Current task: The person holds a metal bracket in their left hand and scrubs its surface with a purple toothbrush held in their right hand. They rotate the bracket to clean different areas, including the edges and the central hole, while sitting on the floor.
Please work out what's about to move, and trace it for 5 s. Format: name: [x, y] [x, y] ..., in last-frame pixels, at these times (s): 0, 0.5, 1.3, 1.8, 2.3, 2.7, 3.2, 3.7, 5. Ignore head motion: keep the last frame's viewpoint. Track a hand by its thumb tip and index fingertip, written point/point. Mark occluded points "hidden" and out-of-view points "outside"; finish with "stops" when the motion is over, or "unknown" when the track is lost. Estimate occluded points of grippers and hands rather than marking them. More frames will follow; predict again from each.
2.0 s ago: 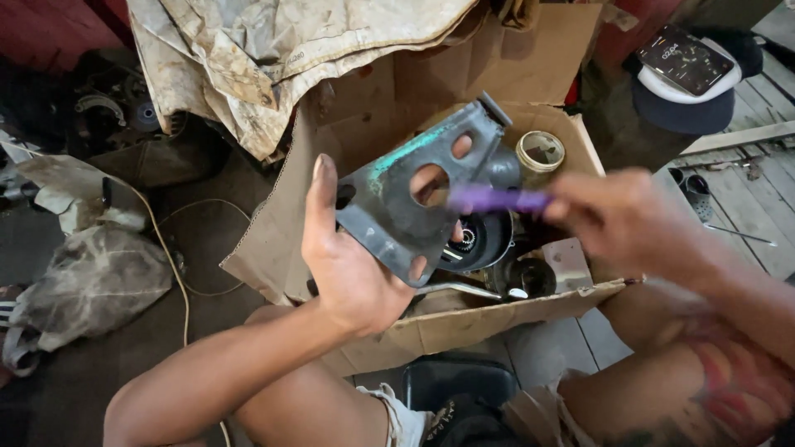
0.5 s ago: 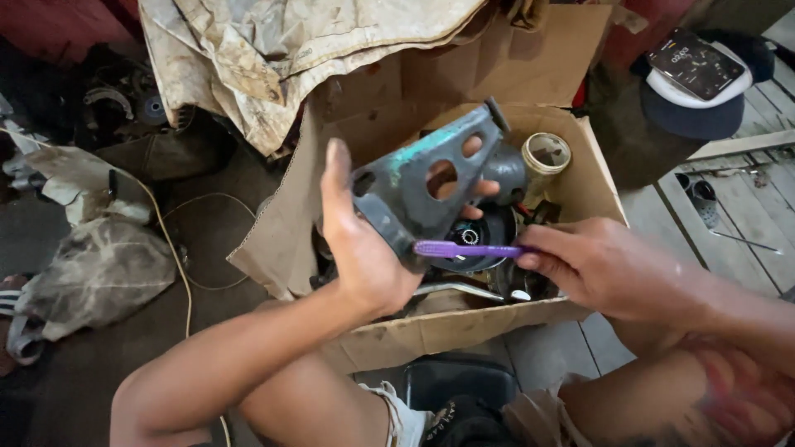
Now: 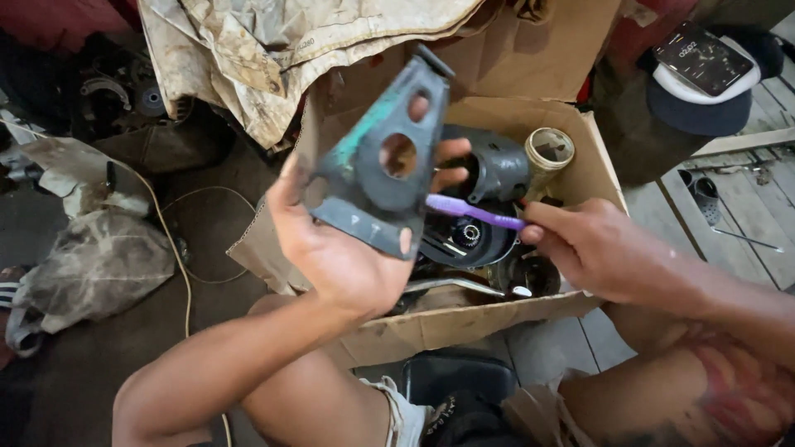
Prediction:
gray triangular metal bracket: [385, 164] [447, 193] [478, 210] [502, 224] [497, 217] [499, 218] [472, 204] [482, 218] [484, 236]
purple toothbrush: [492, 219] [478, 251] [534, 190] [577, 153] [541, 242] [551, 220] [566, 239] [569, 223] [579, 213]
left hand: [299, 162]/[405, 94] [376, 163]/[487, 148] [502, 272]/[504, 167] [533, 330]/[527, 180] [527, 333]/[521, 173] [532, 356]/[523, 169] [514, 342]/[475, 146] [528, 358]/[491, 167] [484, 325]/[517, 185]
right hand: [533, 237]/[542, 243] [517, 259]/[523, 250] [567, 217]/[581, 241] [607, 177]/[603, 194] [577, 256]/[583, 264] [593, 235]/[593, 244] [602, 243]/[604, 249] [590, 225]/[592, 231] [611, 220]/[612, 223]

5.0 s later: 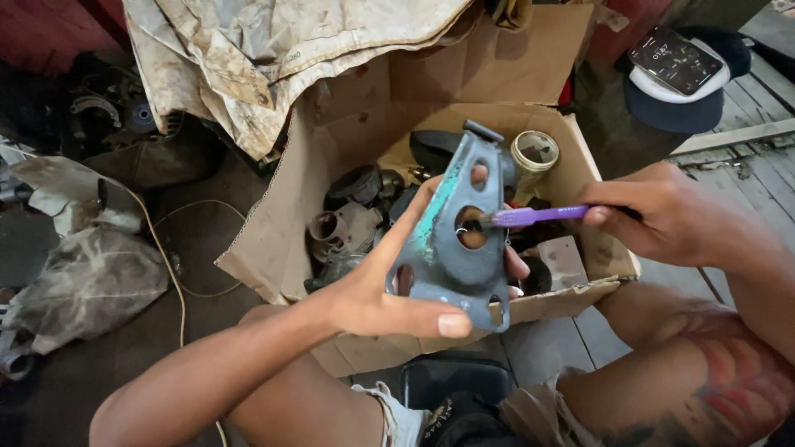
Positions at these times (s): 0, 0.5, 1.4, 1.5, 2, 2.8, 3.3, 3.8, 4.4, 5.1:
gray triangular metal bracket: [461, 238] [434, 221] [424, 209] [424, 209] [435, 224] [445, 227] [442, 225] [435, 221] [430, 226] [412, 216]
purple toothbrush: [559, 214] [565, 181] [550, 147] [517, 199] [539, 166] [531, 185] [533, 178] [522, 211] [527, 191] [505, 222]
left hand: [463, 325]/[491, 188] [376, 198]/[483, 169] [339, 170]/[468, 167] [341, 169]/[467, 156] [353, 158]/[484, 179] [372, 167]/[492, 184] [369, 167]/[490, 175] [363, 168]/[477, 162] [364, 181]/[472, 188] [330, 173]/[456, 166]
right hand: [590, 220]/[591, 222] [593, 190]/[595, 196] [581, 174]/[585, 189] [553, 218]/[566, 229] [587, 197]/[575, 199] [575, 207]/[585, 221] [580, 199]/[592, 212] [574, 231]/[573, 240] [568, 208]/[583, 224] [549, 238]/[551, 249]

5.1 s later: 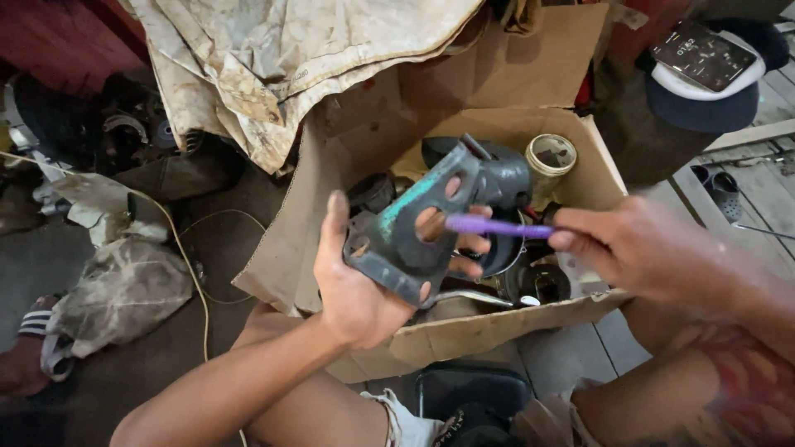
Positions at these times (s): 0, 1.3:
gray triangular metal bracket: [417, 230] [428, 186]
left hand: [336, 190]/[460, 179] [401, 187]/[457, 155]
right hand: [561, 245]/[564, 256] [553, 222]/[558, 219]

